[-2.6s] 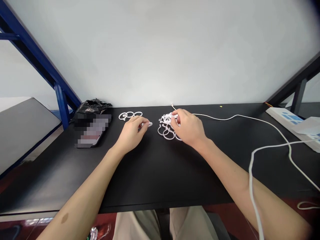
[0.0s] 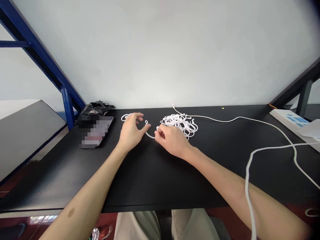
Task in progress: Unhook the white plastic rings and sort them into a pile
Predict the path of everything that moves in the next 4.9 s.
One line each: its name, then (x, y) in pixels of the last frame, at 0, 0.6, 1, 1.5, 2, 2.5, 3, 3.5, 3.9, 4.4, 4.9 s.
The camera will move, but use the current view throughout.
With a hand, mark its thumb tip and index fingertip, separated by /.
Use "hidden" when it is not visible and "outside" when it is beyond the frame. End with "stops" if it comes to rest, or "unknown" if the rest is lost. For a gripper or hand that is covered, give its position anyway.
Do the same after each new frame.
white plastic ring: (131, 116) (139, 124) (155, 133) (154, 135) (154, 131) (159, 128) (159, 133) (154, 131) hidden hidden hidden
white plastic ring: (125, 118) (125, 118) (125, 118) (125, 118) (125, 118) (125, 118) (125, 118) (127, 125) (128, 131) (134, 127) (156, 137)
left hand: (150, 126)/(145, 117) (141, 126)/(142, 125) (154, 131)/(157, 123) (154, 130)/(149, 118) (155, 127)/(150, 118) (159, 127)/(157, 126) (152, 132)/(157, 129) (149, 125)/(143, 119) (121, 133)/(129, 130) (134, 129)/(134, 132) (153, 134)/(153, 136)
right hand: (158, 133)/(161, 139) (182, 115)/(185, 118) (158, 134)/(162, 138) (157, 135)/(163, 145) (158, 131)/(163, 140) (163, 126)/(171, 136) (159, 133)/(162, 134) (162, 129)/(166, 138) (174, 119)/(178, 131) (169, 121)/(176, 130) (157, 133)/(161, 137)

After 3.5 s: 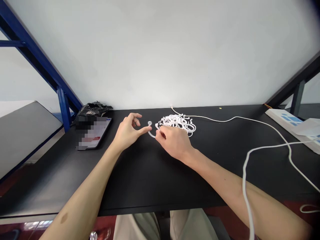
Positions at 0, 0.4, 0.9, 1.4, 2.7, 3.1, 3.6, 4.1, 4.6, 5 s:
white plastic ring: (126, 131) (127, 131) (133, 127) (155, 137) (154, 127) stops
left hand: (148, 125)/(142, 119) (119, 133)/(128, 130) (133, 129)/(133, 132) (152, 134)/(152, 136) (146, 128)/(144, 128) (149, 131)/(148, 132) (148, 130)/(147, 131) (144, 131)/(143, 128) (144, 131)/(143, 128) (140, 129)/(134, 128)
right hand: (161, 129)/(164, 138) (173, 119)/(177, 131) (168, 121)/(175, 129) (156, 133)/(160, 137) (174, 117)/(174, 124) (168, 120)/(168, 121) (165, 124)/(165, 129) (148, 151)/(149, 151) (160, 125)/(167, 112) (159, 128)/(166, 115)

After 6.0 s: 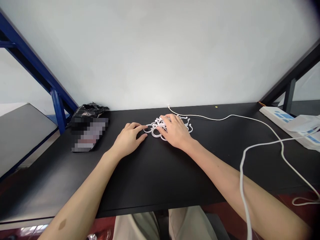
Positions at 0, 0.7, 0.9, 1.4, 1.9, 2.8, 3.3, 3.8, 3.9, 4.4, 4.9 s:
white plastic ring: (148, 129) (153, 125) (152, 124) (148, 130) (139, 126) (117, 128) stops
white plastic ring: hidden hidden hidden hidden hidden (147, 119) (151, 128) (148, 133) (148, 133) (135, 126) (130, 125)
left hand: (146, 134)/(147, 129) (148, 131)/(150, 130) (147, 131)/(150, 129) (152, 134)/(151, 123) (143, 128)/(141, 121) (150, 125)/(149, 128) (153, 134)/(152, 136) (154, 136)/(152, 125) (154, 137)/(152, 127) (140, 128)/(136, 121) (142, 123)/(140, 120)
right hand: (158, 126)/(161, 116) (159, 122)/(154, 118) (159, 124)/(153, 120) (157, 126)/(151, 126) (156, 128)/(153, 125) (155, 131)/(153, 128) (157, 128)/(152, 124) (155, 129)/(150, 129) (154, 128)/(150, 130) (152, 132)/(153, 131) (153, 130)/(152, 133)

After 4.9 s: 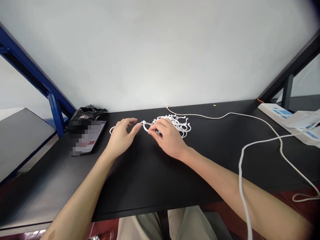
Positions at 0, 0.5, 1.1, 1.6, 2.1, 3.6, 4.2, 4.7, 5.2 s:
white plastic ring: (127, 126) (118, 125) stops
white plastic ring: (146, 127) (144, 126) (148, 133) (149, 136) hidden (121, 134) stops
white plastic ring: hidden hidden hidden hidden hidden (146, 129) (146, 129) (120, 130) (120, 130)
left hand: (140, 124)/(138, 121) (149, 130)/(146, 120) (152, 137)/(153, 127) (153, 139)/(155, 131) (129, 127)/(122, 120) (149, 134)/(149, 125) (149, 134)/(148, 125) (135, 127)/(133, 115) (151, 136)/(153, 126)
right hand: (151, 131)/(150, 134) (152, 131)/(148, 126) (151, 130)/(149, 128) (150, 131)/(151, 134) (154, 138)/(161, 139) (155, 126)/(148, 126) (155, 126)/(149, 124) (150, 136)/(148, 134) (151, 129)/(147, 127)

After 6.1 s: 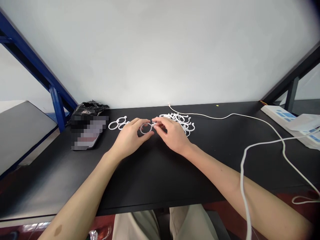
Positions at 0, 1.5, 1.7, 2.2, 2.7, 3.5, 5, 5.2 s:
white plastic ring: hidden hidden hidden hidden hidden (144, 125) (144, 125) (129, 122)
left hand: (152, 131)/(150, 123) (154, 134)/(153, 123) (154, 134)/(152, 123) (149, 129)/(146, 119) (139, 125)/(137, 118) (147, 122)/(146, 125) (149, 128)/(147, 120) (135, 124)/(129, 116)
right hand: (157, 125)/(153, 122) (157, 128)/(151, 126) (157, 127)/(152, 127) (159, 124)/(155, 118) (164, 125)/(162, 124) (158, 127)/(151, 120) (158, 123)/(157, 116) (169, 114)/(165, 114)

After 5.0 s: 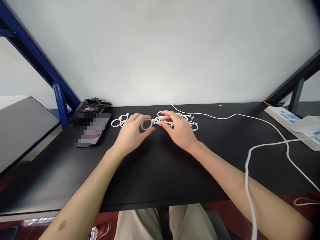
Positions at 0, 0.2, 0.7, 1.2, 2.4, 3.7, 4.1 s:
white plastic ring: (146, 124) (131, 120) hidden hidden hidden hidden hidden
white plastic ring: (162, 114) (162, 114) (161, 114) (150, 125) hidden hidden hidden
left hand: (151, 127)/(149, 119) (138, 122)/(131, 115) (137, 122)/(134, 118) (148, 122)/(149, 119) (156, 134)/(156, 135) (151, 128)/(153, 122) (152, 126)/(153, 128)
right hand: (162, 122)/(160, 115) (171, 113)/(168, 113) (162, 110)/(166, 117) (153, 122)/(152, 124) (164, 129)/(159, 128) (164, 126)/(161, 127) (164, 124)/(159, 120)

